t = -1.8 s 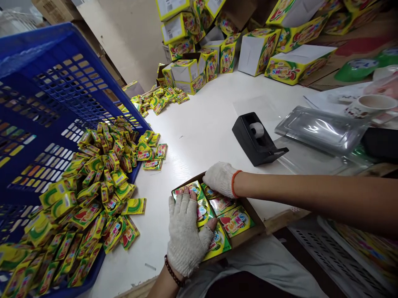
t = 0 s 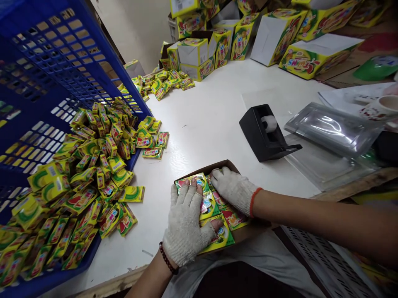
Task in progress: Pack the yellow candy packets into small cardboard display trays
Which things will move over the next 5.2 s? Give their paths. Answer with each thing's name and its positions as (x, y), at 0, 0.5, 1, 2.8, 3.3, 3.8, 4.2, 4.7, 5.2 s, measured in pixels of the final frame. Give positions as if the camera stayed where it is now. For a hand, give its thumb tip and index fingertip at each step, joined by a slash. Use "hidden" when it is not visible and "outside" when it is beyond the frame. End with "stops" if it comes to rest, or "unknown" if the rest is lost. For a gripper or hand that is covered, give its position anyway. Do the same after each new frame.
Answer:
yellow candy packet bunch: hidden hidden (121, 178) hidden (249, 176) (245, 218) (235, 219) (237, 222) (243, 218)
yellow candy packet: (132, 194) (132, 194) (132, 194) (132, 194) (132, 194) (132, 194) (132, 194) (132, 194) (140, 192)
left hand: (220, 220)/(203, 189) (204, 214)/(195, 182) (127, 182)/(125, 180) (222, 240)/(215, 205) (228, 243)/(220, 211) (220, 239)/(213, 211) (222, 240)/(214, 211) (230, 254)/(218, 214) (136, 197)/(141, 185)
right hand: (218, 180)/(214, 178) (220, 195)/(209, 182) (234, 181)/(218, 183) unknown

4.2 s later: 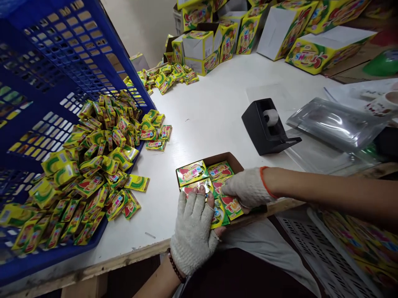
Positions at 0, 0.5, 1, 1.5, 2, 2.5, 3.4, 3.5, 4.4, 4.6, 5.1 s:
yellow candy packet: (137, 183) (137, 183) (143, 181) (214, 163) (214, 171) (217, 172) hidden hidden hidden hidden hidden
yellow candy packet bunch: hidden hidden hidden hidden (113, 165) (110, 164) (218, 163) (221, 165) (215, 169) stops
left hand: (219, 224)/(213, 198) (226, 235)/(216, 199) (139, 185)/(145, 174) (177, 177)/(170, 155) (127, 172)/(119, 166) (118, 167)/(120, 163) (213, 192)/(199, 168) (213, 198)/(199, 175) (212, 200)/(198, 178) (211, 202)/(197, 177) (139, 171)/(132, 162)
right hand: (245, 211)/(230, 202) (244, 210)/(234, 201) (230, 196)/(229, 195) (219, 162)/(209, 161) (227, 184)/(216, 180) (225, 174)/(220, 174) (229, 154)/(221, 158) (229, 157)/(220, 160) (217, 164)/(216, 167) (218, 169)/(214, 170) (223, 171)/(210, 172)

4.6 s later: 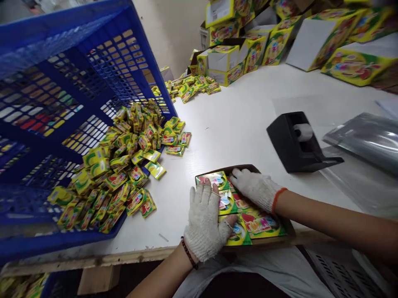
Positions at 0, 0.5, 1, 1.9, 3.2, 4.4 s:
yellow candy packet bunch: (155, 170) (157, 169) (210, 154) (210, 167) (240, 182) (242, 183)
yellow candy packet: hidden hidden hidden (149, 177) (149, 177) (184, 167)
left hand: (230, 215)/(216, 187) (159, 174)/(153, 164) (188, 178)/(184, 167) (210, 188)/(190, 144) (236, 223)/(216, 190) (183, 183)/(166, 161)
right hand: (239, 182)/(234, 182) (244, 184)/(229, 184) (211, 151)/(192, 153) (202, 160)/(201, 158) (239, 175)/(232, 175) (248, 167)/(238, 165)

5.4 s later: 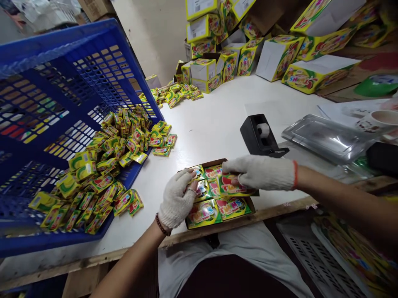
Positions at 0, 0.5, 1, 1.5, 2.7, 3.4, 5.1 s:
yellow candy packet: (235, 184) (229, 210) (227, 207) (231, 206) (230, 206) (230, 206) hidden
yellow candy packet bunch: (129, 202) (131, 202) (134, 199) (141, 197) (149, 187) (221, 171) (227, 205)
left hand: (198, 184)/(202, 178) (140, 207)/(135, 202) (134, 199)/(132, 196) (136, 202)/(135, 196) (143, 184)/(153, 177) (199, 175)/(205, 155) unknown
right hand: (233, 180)/(224, 180) (228, 204)/(221, 202) (231, 198)/(219, 196) (239, 200)/(238, 205) (217, 183)/(215, 181) (211, 165)/(203, 162) (212, 170)/(206, 163)

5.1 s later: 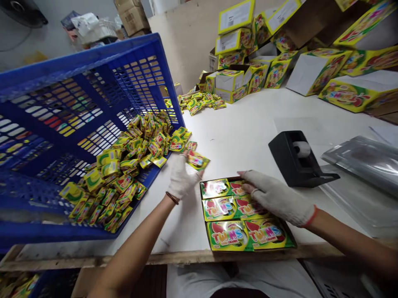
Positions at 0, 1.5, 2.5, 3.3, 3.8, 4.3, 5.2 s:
yellow candy packet: hidden (230, 196) (241, 190) (269, 234) stops
yellow candy packet bunch: hidden hidden hidden (124, 180) (227, 180) (242, 185) (241, 184)
right hand: (242, 187)/(233, 177) (249, 215)/(248, 215) (267, 175)/(245, 179) (247, 194)/(248, 202) (237, 169)/(231, 164) (246, 175)/(241, 177) (237, 175)/(236, 182)

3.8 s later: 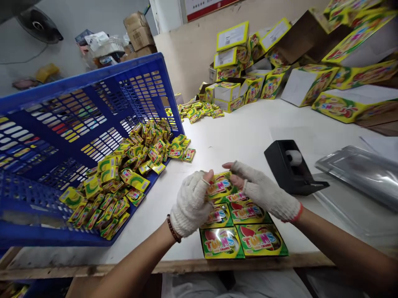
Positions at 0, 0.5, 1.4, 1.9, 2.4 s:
yellow candy packet bunch: (220, 185) (236, 191) (236, 190) (240, 191) (240, 191)
left hand: (208, 193)/(213, 169) (223, 187)/(227, 183) (217, 196)/(217, 188) (212, 191)/(208, 175) (217, 190)/(214, 182)
right hand: (230, 175)/(225, 171) (241, 182)/(237, 184) (232, 181)/(232, 188) (236, 169)/(230, 153) unknown

